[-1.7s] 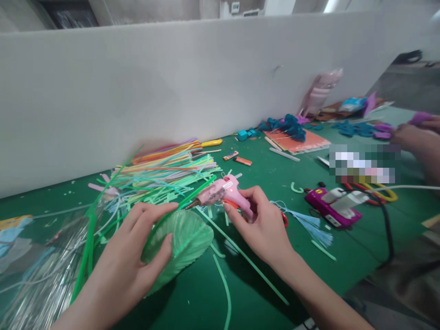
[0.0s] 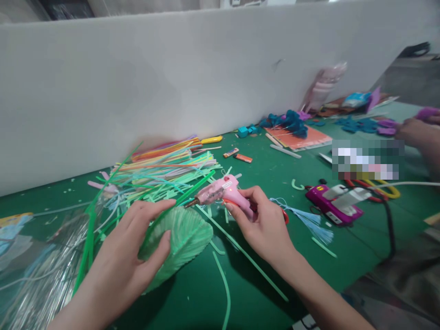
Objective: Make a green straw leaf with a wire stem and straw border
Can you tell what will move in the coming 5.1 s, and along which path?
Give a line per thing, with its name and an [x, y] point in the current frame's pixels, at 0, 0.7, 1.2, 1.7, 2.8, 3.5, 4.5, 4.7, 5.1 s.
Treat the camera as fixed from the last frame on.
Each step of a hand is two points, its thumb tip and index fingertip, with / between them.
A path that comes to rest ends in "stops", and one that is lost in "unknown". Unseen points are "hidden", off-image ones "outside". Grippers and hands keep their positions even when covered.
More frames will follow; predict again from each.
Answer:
light green straw leaf: [178, 241] [178, 242] [180, 242] [180, 243] [180, 243] [163, 258] [130, 282] [131, 287] [136, 283]
pink hot glue gun: [223, 191] [228, 192] [233, 194] [235, 195] [240, 201] [240, 201] [240, 201] hidden hidden
dark green border straw: [179, 201] [179, 202] [179, 202] [180, 203] [179, 203] [127, 200] [101, 215] [105, 218] [90, 225]
left hand: [166, 230]/[173, 205] [169, 231]/[171, 203] [169, 232]/[170, 204] [170, 231]/[170, 205] [170, 233]/[169, 205] [143, 234]/[120, 205] [108, 251]/[85, 227] [112, 251]/[88, 228] [119, 246]/[92, 219]
right hand: [229, 204]/[236, 200] [234, 205]/[240, 202] [238, 208]/[244, 206] [241, 210]/[246, 208] [246, 213]/[251, 211] [222, 217]/[220, 200] [173, 196]/[136, 153] [128, 209]/[78, 209] [146, 197]/[117, 201]

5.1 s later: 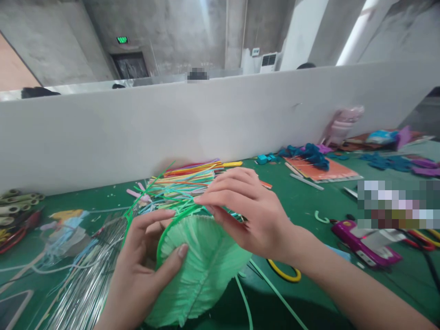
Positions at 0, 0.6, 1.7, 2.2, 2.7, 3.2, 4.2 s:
light green straw leaf: [198, 266] [199, 265] [201, 264] [202, 264] [201, 262] [200, 260] [192, 236]
dark green border straw: [176, 218] [179, 218] [179, 218] [179, 216] [180, 218] [179, 215] [158, 186]
left hand: [185, 238]/[170, 216] [186, 238]/[175, 218] [189, 236]/[176, 213] [190, 235]/[176, 214] [190, 235]/[176, 212] [185, 233]/[173, 212] [167, 210]/[147, 184]
right hand: [213, 204]/[198, 204] [222, 205]/[205, 209] [224, 206]/[214, 208] [221, 196]/[210, 195] [227, 208]/[217, 209] [227, 210]/[213, 210] [209, 194]/[200, 180]

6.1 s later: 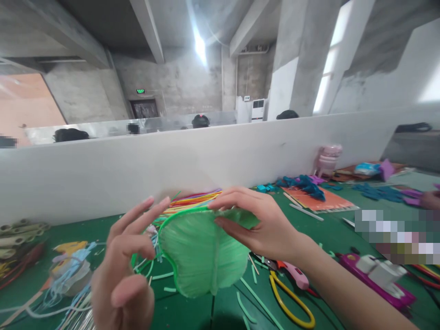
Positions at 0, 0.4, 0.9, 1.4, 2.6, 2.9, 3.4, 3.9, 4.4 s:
light green straw leaf: [205, 250] [205, 252] [204, 256] [205, 254] [208, 251] [204, 252] [199, 255] stops
pink hot glue gun: [294, 273] [294, 273] [294, 273] [294, 273] [283, 247] [301, 194] [248, 192] [246, 191] [252, 191]
right hand: [218, 218]/[210, 210] [217, 222]/[208, 211] [217, 226]/[206, 212] [219, 225]/[206, 214] [285, 254]/[288, 257] [295, 213]/[308, 212] [249, 211]/[261, 200] [249, 210]/[261, 197] [255, 210]/[266, 198]

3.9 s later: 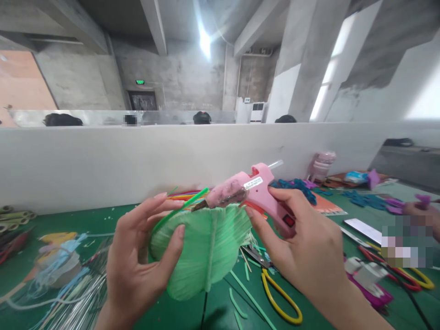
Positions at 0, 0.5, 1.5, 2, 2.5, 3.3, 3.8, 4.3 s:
pink hot glue gun: [250, 189] [256, 189] [261, 189] [261, 187] [278, 192] [269, 249] hidden hidden
right hand: [253, 208]/[265, 196] [259, 208]/[270, 197] [266, 208]/[275, 198] [270, 206]/[275, 193] [276, 199]/[283, 207] [270, 252]/[279, 258] [242, 216]/[235, 210] [213, 220]/[206, 205]

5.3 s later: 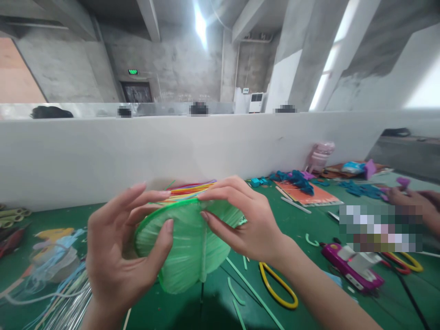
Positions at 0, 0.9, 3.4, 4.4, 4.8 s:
light green straw leaf: [192, 244] [185, 247] [181, 248] [185, 243] [188, 236]
dark green border straw: [157, 212] [144, 216] [139, 213] [145, 209] [151, 205]
left hand: [173, 218]/[143, 181] [168, 208]/[163, 186] [115, 231]/[99, 216] [161, 246]/[164, 247] [171, 251]/[167, 251]
right hand: [208, 212]/[199, 202] [200, 216]/[189, 204] [195, 215]/[190, 205] [198, 210]/[193, 200] [205, 204]/[202, 195]

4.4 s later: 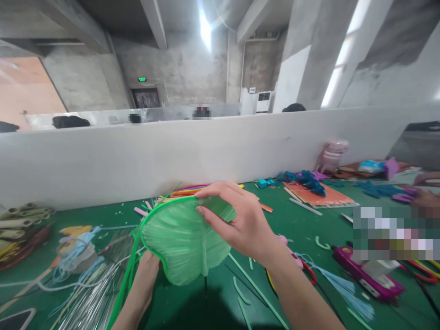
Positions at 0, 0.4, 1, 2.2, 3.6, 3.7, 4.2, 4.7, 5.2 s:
light green straw leaf: [190, 238] [194, 234] [203, 220] [207, 217] [205, 220] [206, 218] [207, 225] stops
dark green border straw: [155, 207] [160, 205] [174, 190] [190, 174] [183, 180] [184, 178] [180, 187] [177, 191] [175, 192]
left hand: [170, 244]/[172, 245] [179, 249]/[175, 249] [207, 267]/[202, 261] [197, 260]/[195, 255] [186, 258]/[187, 266] [185, 257]/[186, 269] [185, 256]/[185, 272] [182, 247]/[181, 250] [182, 226]/[176, 232]
right hand: [202, 209]/[197, 200] [209, 203]/[206, 196] [213, 194]/[211, 188] [220, 186]/[219, 182] [216, 188]/[216, 184] [216, 188]/[216, 183] [215, 190]/[214, 187] [213, 192]/[211, 189] [211, 193]/[210, 190]

